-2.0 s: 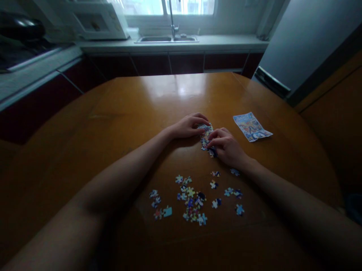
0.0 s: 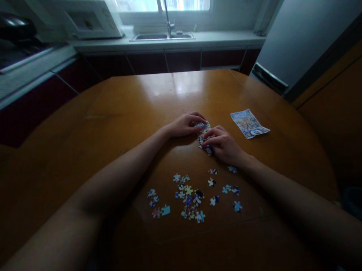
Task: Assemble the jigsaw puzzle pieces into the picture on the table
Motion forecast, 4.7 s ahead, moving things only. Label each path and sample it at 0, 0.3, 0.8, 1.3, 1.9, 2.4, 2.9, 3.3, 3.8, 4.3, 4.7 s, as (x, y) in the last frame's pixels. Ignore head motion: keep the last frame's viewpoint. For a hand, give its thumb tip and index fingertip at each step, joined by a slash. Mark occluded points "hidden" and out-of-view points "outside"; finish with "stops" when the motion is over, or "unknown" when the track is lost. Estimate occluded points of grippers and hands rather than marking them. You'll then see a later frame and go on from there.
right hand: (208, 144)/(201, 149) (210, 143)/(201, 148) (210, 142)/(202, 148) (210, 144)/(201, 148) (212, 142)/(206, 149) (212, 140)/(205, 146) (212, 140)/(206, 146) (212, 140)/(205, 146) (211, 140)/(204, 146) (211, 142)/(203, 148) (220, 136)/(211, 134)

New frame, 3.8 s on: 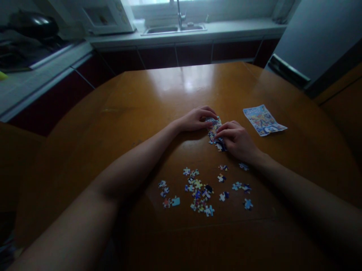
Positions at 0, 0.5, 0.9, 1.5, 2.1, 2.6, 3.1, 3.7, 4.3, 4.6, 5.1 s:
blue and white puzzle piece: (248, 204) (248, 204) (248, 204) (248, 204) (247, 207) (250, 210) (237, 156) (212, 143) stops
right hand: (222, 136)/(214, 141) (221, 138)/(213, 143) (232, 131)/(223, 128) (253, 195)/(249, 196) (251, 209)/(248, 209) (258, 213)/(249, 214) (239, 155)/(237, 156) (213, 143)/(210, 145) (217, 137)/(213, 135) (225, 136)/(217, 141) (220, 141)/(211, 147)

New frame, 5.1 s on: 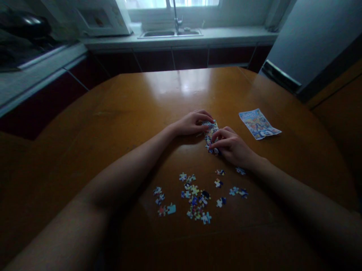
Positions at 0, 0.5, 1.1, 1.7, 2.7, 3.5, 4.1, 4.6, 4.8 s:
dark navy puzzle piece: (205, 193) (205, 193) (205, 193) (205, 193) (205, 192) (216, 148) (212, 153) stops
right hand: (217, 145)/(208, 151) (220, 146)/(212, 153) (224, 147)/(214, 154) (222, 144)/(208, 146) (213, 195)/(207, 197) (219, 147)/(211, 146) (213, 155)/(210, 155) (213, 156)/(212, 156) (215, 155)/(213, 157)

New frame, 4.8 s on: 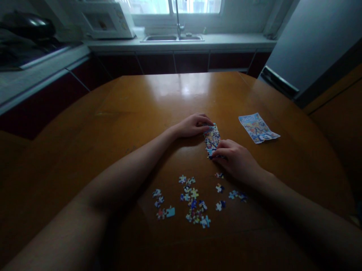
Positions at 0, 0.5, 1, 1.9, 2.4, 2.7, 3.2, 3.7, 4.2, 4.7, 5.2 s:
light blue edge puzzle piece: (240, 174) (240, 174) (240, 174) (240, 174) (240, 174) (240, 174) (240, 174) (240, 174) (238, 173) (232, 156) (199, 121)
left hand: (210, 129)/(214, 127) (210, 128)/(214, 127) (209, 128)/(214, 127) (196, 118)/(207, 111) (199, 118)/(206, 113) (198, 120)/(205, 116) (193, 120)/(201, 117) (192, 119)/(199, 116) (191, 116)/(197, 115) (197, 119)/(203, 118) (198, 125)/(199, 124)
right hand: (215, 158)/(213, 160) (219, 157)/(209, 160) (229, 159)/(222, 165) (221, 144)/(215, 132) (232, 135)/(225, 129) (232, 135)/(225, 134) (235, 137)/(227, 137) (235, 149)/(229, 151) (242, 176)/(241, 176) (234, 158)/(232, 159) (201, 123)/(199, 125)

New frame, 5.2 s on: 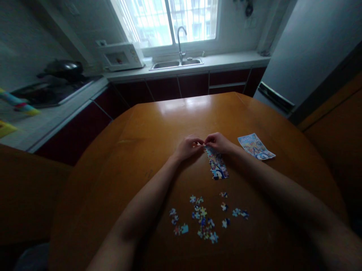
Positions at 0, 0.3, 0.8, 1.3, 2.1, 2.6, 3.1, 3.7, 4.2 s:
right hand: (206, 145)/(205, 146) (206, 146)/(205, 146) (211, 142)/(208, 143) (210, 143)/(208, 144) (213, 141)/(208, 143) (211, 146)/(205, 149) (210, 146)/(205, 149) (212, 144)/(206, 147) (213, 142)/(206, 146)

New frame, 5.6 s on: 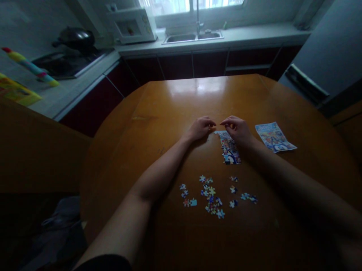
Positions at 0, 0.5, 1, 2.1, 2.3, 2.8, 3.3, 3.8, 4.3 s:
pale blue knobbed puzzle piece: (221, 214) (220, 212) hidden (218, 133) stops
left hand: (210, 126)/(216, 126) (213, 127)/(216, 127) (211, 127)/(217, 127) (209, 126)/(216, 127) (210, 127)/(215, 127) (210, 127)/(215, 127) (210, 127)/(215, 127) (211, 131)/(217, 134) (212, 131)/(217, 134)
right hand: (225, 125)/(220, 126) (229, 217)/(224, 219) (232, 217)/(222, 219) (221, 133)/(218, 132) (219, 134)/(217, 133) (219, 135)/(215, 133) (223, 134)/(215, 134) (223, 136)/(218, 138) (224, 135)/(219, 137)

